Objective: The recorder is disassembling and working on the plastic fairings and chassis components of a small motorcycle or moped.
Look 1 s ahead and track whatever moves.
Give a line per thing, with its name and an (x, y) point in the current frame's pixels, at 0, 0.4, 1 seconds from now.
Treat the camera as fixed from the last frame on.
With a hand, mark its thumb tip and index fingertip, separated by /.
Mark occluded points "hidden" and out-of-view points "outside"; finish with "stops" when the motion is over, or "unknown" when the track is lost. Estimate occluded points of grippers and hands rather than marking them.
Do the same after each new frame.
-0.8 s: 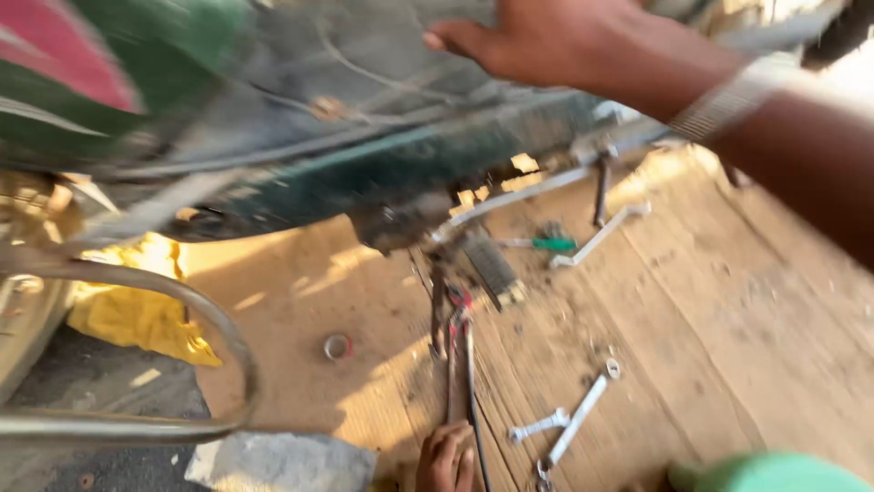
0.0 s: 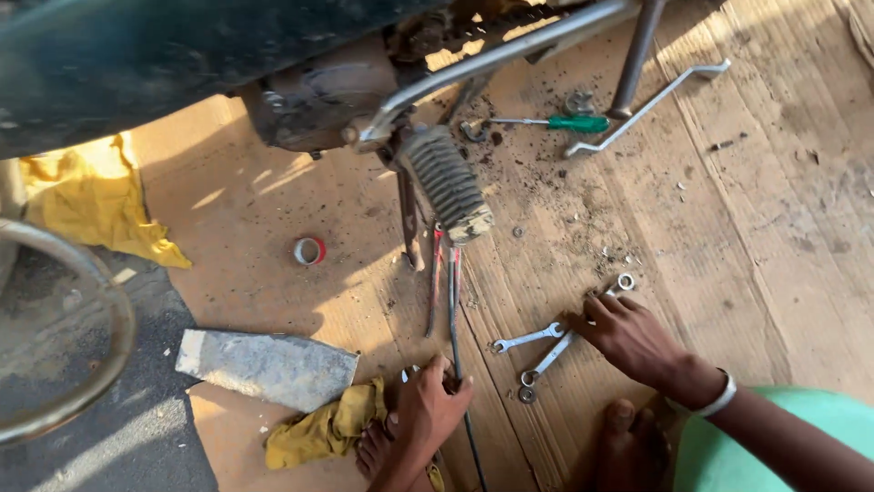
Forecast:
long ring spanner: (575, 332) (578, 356) (585, 374)
left hand: (468, 377)/(447, 378) (500, 362)/(494, 340) (496, 365)/(484, 352)
right hand: (592, 334)/(569, 313) (593, 355)/(591, 342) (596, 302)/(580, 291)

